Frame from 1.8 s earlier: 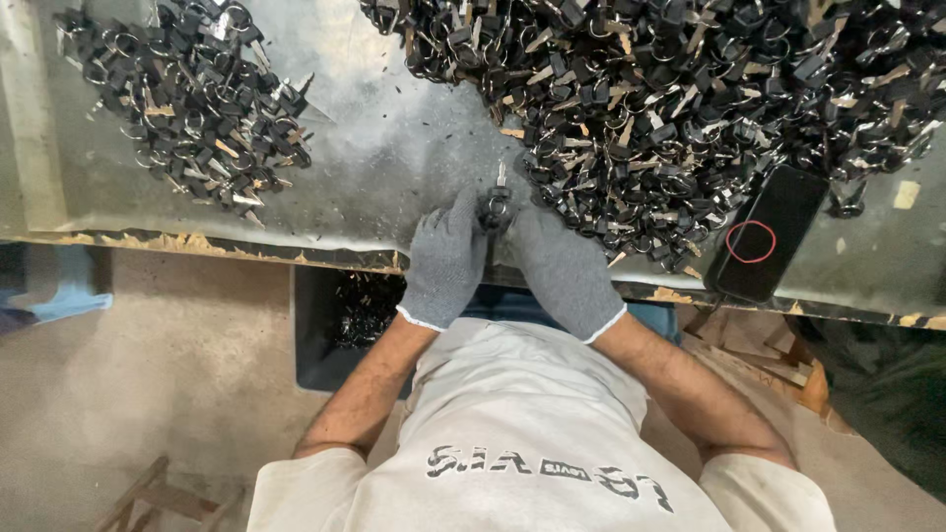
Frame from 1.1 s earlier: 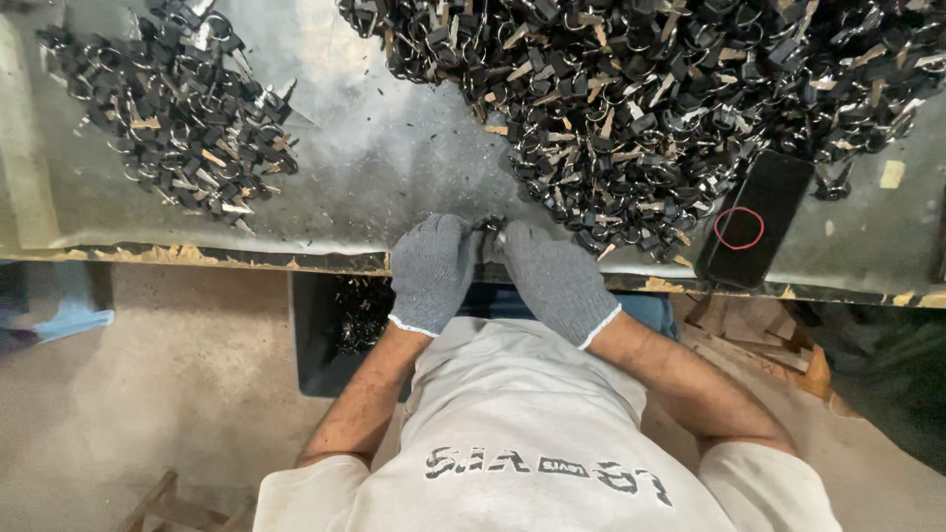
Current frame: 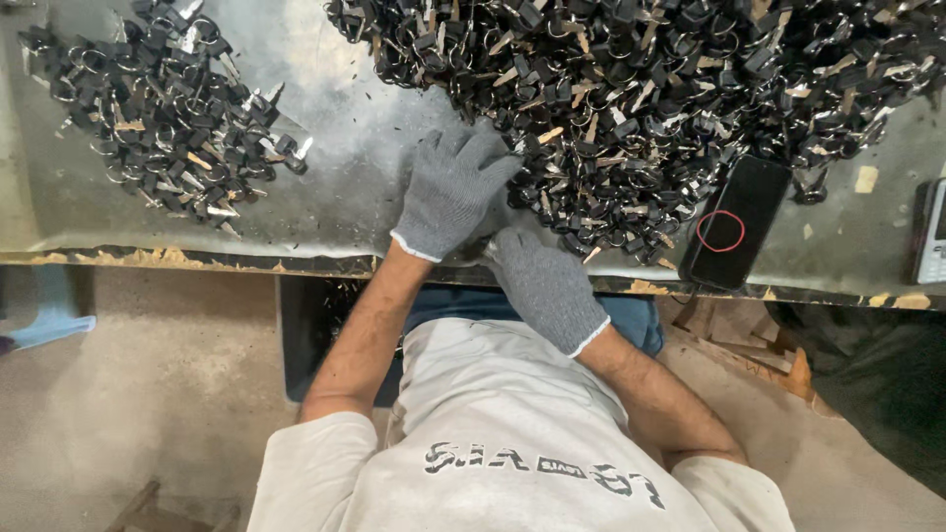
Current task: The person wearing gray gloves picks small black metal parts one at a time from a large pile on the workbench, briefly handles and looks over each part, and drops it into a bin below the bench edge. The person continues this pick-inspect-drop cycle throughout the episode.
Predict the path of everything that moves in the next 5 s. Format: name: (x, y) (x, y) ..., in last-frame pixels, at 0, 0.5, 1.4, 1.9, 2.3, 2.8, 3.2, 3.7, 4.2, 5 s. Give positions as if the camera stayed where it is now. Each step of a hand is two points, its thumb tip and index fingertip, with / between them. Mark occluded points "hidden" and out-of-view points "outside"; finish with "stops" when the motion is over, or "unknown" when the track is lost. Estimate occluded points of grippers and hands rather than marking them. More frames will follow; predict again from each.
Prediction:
black-headed keys on a ring: hidden (517, 201) (477, 202) (478, 202) (471, 198) (484, 202) (479, 208) (480, 201) (466, 209) (479, 207)
small metal trimming blade: (491, 248) (486, 254) (492, 239) (494, 225) (495, 215) (490, 219) (491, 218) (493, 215) (490, 236) (487, 222)
left hand: (497, 181)/(510, 159) (513, 202)/(515, 182) (462, 227)/(460, 204) (458, 232)/(458, 217) (467, 228)/(457, 212) (466, 230)/(463, 220) (460, 238)/(466, 207) (462, 231)/(451, 194) (462, 233)/(461, 210) (466, 240)/(468, 223)
right hand: (486, 263)/(508, 246) (493, 267)/(508, 250) (487, 258)/(504, 228) (494, 231)/(500, 225) (495, 237)/(507, 213) (495, 232)/(507, 214) (494, 242)/(504, 212) (484, 231)/(502, 191) (500, 248)/(512, 234) (486, 247)/(497, 205)

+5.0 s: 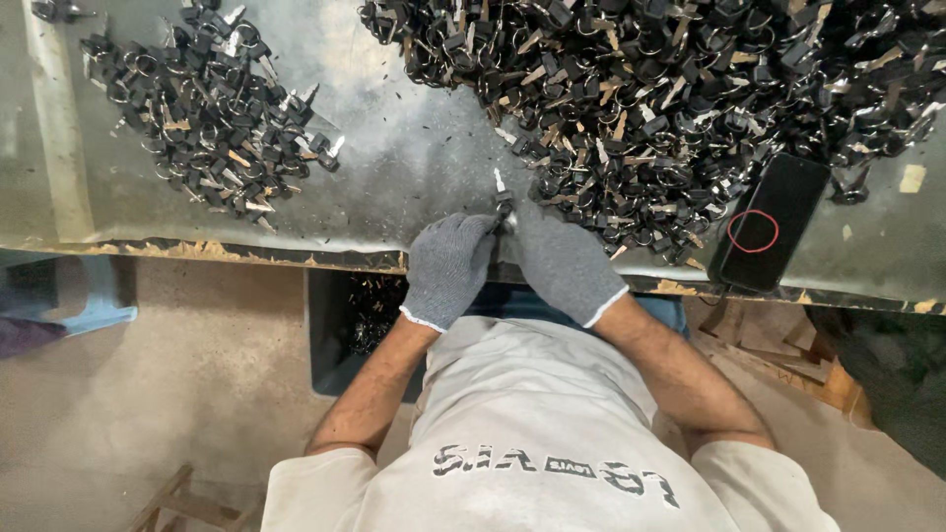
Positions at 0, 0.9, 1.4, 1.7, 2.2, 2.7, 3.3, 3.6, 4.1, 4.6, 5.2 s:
black-headed keys on a ring: (504, 205) (506, 215) (503, 217) (503, 215) (497, 204) (508, 226) (322, 166) stops
black-headed keys on a ring: (522, 146) (522, 146) (522, 146) (522, 146) (522, 146) (522, 146) (522, 145) (499, 181) (495, 188) stops
small metal trimming blade: (511, 220) (523, 248) (537, 233) hidden hidden hidden (503, 239) (528, 232) (524, 221) (519, 209) (514, 204)
left hand: (490, 238)/(492, 221) (497, 246)/(493, 228) (494, 227)/(478, 199) (488, 234)/(489, 224) (487, 239)/(499, 212) (493, 242)/(480, 240) (500, 159)/(507, 125) (496, 205)/(477, 174) (482, 223)/(486, 206) (491, 220)/(490, 204) (485, 224)/(497, 201)
right hand: (509, 246)/(522, 204) (525, 266)/(539, 249) (532, 246)/(549, 221) (527, 232)/(538, 212) (521, 237)/(527, 219) (520, 252)/(537, 247) (503, 259)/(516, 217) (523, 252)/(541, 200) (519, 220)/(528, 219) (517, 227)/(527, 204) (522, 226)/(529, 205)

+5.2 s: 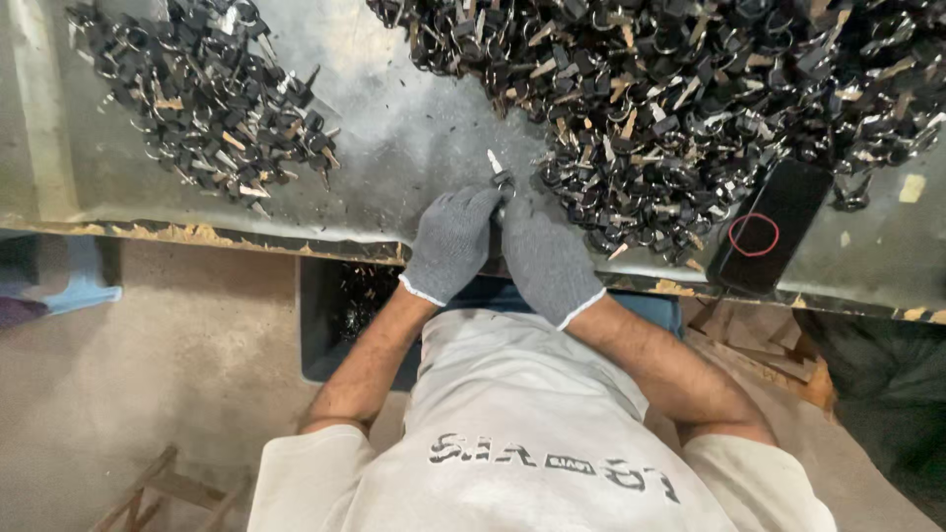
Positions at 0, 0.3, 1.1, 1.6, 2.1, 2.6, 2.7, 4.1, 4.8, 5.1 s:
black-headed keys on a ring: (503, 185) (499, 178) (510, 203) (507, 201) (505, 203) (510, 203) (507, 205) (504, 204) (512, 212) (428, 192)
small metal trimming blade: (514, 198) (512, 195) hidden hidden (511, 212) (526, 221) (525, 223) (507, 213) (512, 224) (515, 229)
left hand: (484, 217)/(498, 194) (485, 212)/(482, 175) (486, 215)/(484, 205) (482, 234)/(496, 205) (494, 236)/(494, 215) (496, 211)/(488, 185) (492, 213)/(481, 191) (489, 225)/(485, 200) (496, 237)/(486, 236) (466, 200)/(458, 212)
right hand: (521, 220)/(529, 199) (510, 214)/(522, 185) (527, 232)/(534, 207) (514, 232)/(528, 231) (511, 239)/(528, 206) (518, 238)/(536, 189) (521, 241)/(540, 191) (509, 232)/(518, 207) (528, 228)/(545, 224) (518, 245)/(533, 235)

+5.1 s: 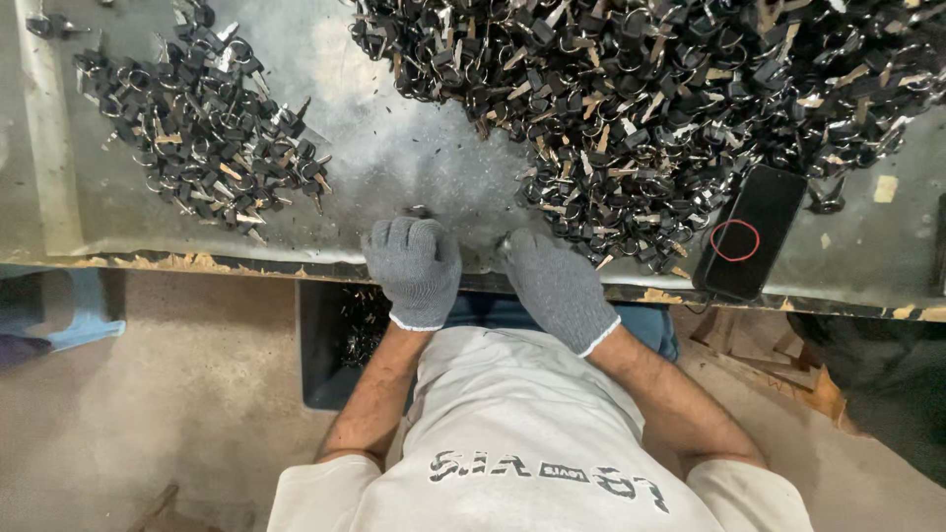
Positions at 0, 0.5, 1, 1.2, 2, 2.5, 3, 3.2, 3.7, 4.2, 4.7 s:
black-headed keys on a ring: (418, 213) (315, 209) stops
black-headed keys on a ring: hidden (481, 202) (498, 204) (492, 211) (501, 204) (498, 204) (491, 207) (500, 210) (501, 219) stops
small metal trimming blade: (506, 245) (507, 254) (516, 232) (520, 224) (507, 225) (514, 218) (514, 226) (513, 229) (513, 236) (494, 238) hidden
left hand: (455, 218)/(448, 231) (454, 202)/(468, 174) (495, 215)/(491, 192) (485, 233)/(480, 210) (481, 235)/(481, 220) (479, 235)/(481, 216) (472, 239)/(470, 190) (477, 244)/(490, 216) (481, 240)/(477, 229) (477, 249)/(485, 220) (480, 247)/(478, 242)
right hand: (509, 261)/(523, 250) (509, 268)/(522, 231) (495, 280)/(504, 260) (516, 249)/(532, 222) (503, 245)/(512, 216) (511, 239)/(519, 206) (517, 248)/(524, 214) (507, 244)/(516, 236) (521, 254)/(527, 209) (494, 253)/(508, 238) (513, 250)/(520, 226)

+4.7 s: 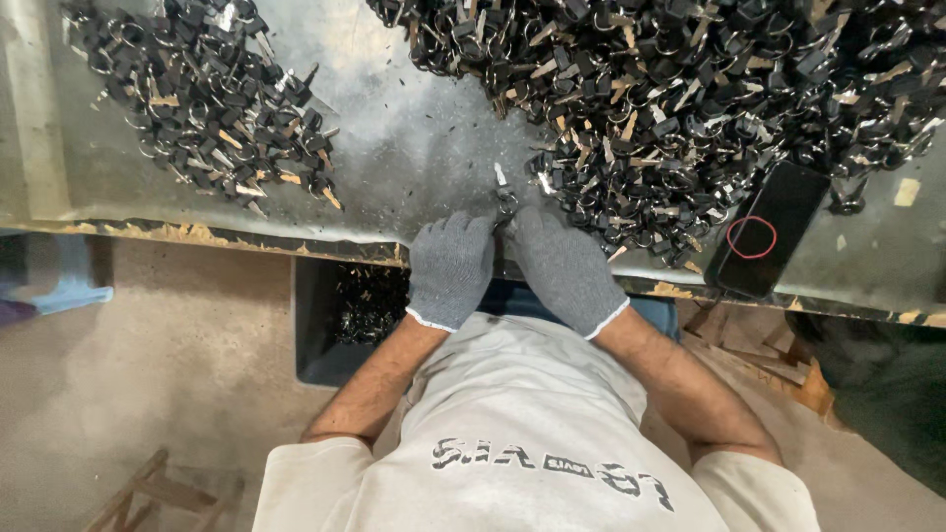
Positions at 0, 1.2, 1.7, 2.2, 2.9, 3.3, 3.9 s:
black-headed keys on a ring: (504, 202) (490, 214) (499, 211) (502, 205) (499, 204) (508, 216) (393, 168)
small metal trimming blade: hidden (486, 255) (502, 220) hidden hidden hidden (513, 235)
left hand: (487, 231)/(485, 226) (486, 231)/(483, 186) (482, 226)/(484, 215) (487, 229)/(491, 215) (484, 233)/(484, 211) (495, 245)/(483, 243) (466, 204)/(451, 194)
right hand: (520, 236)/(528, 212) (499, 271)/(505, 256) (505, 243)/(518, 228) (530, 234)/(540, 192) (511, 237)/(526, 225) (518, 245)/(535, 240) (520, 252)/(533, 235)

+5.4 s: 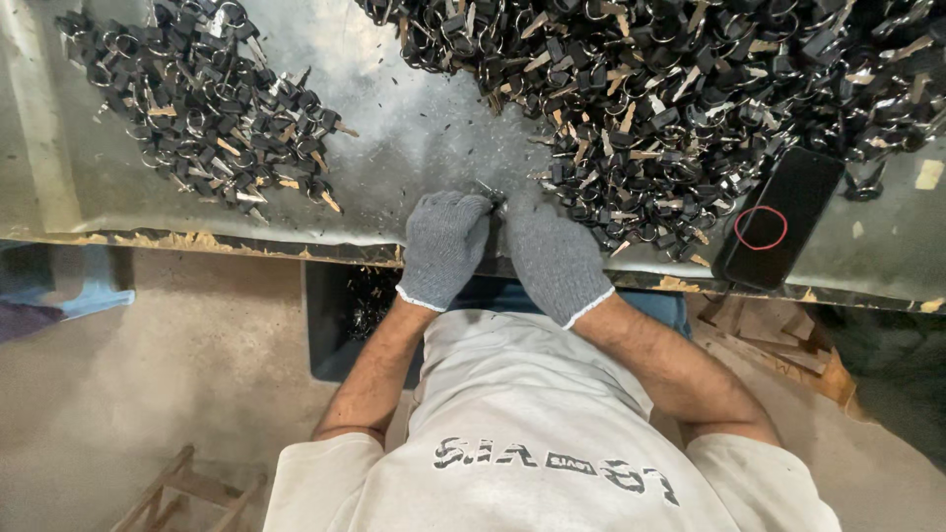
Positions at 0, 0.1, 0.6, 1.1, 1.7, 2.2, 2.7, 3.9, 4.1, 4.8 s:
black-headed keys on a ring: (492, 197) (494, 195) (502, 198) (506, 205) (500, 193) (513, 196) (528, 211) (507, 194) (499, 193) (511, 198)
left hand: (486, 220)/(487, 206) (482, 216)/(485, 204) (487, 216)/(489, 204) (490, 226)/(479, 217) (485, 234)/(485, 199) (487, 234)/(494, 211) (502, 212)/(520, 187) (491, 219)/(496, 202) (481, 221)/(488, 185) (488, 219)/(484, 211)
right hand: (521, 222)/(534, 196) (516, 225)/(528, 209) (527, 211)/(538, 169) (521, 239)/(534, 200) (521, 247)/(530, 235) (525, 222)/(534, 199) (505, 260)/(512, 211) (519, 221)/(529, 207) (527, 229)/(536, 216) (522, 231)/(536, 185)

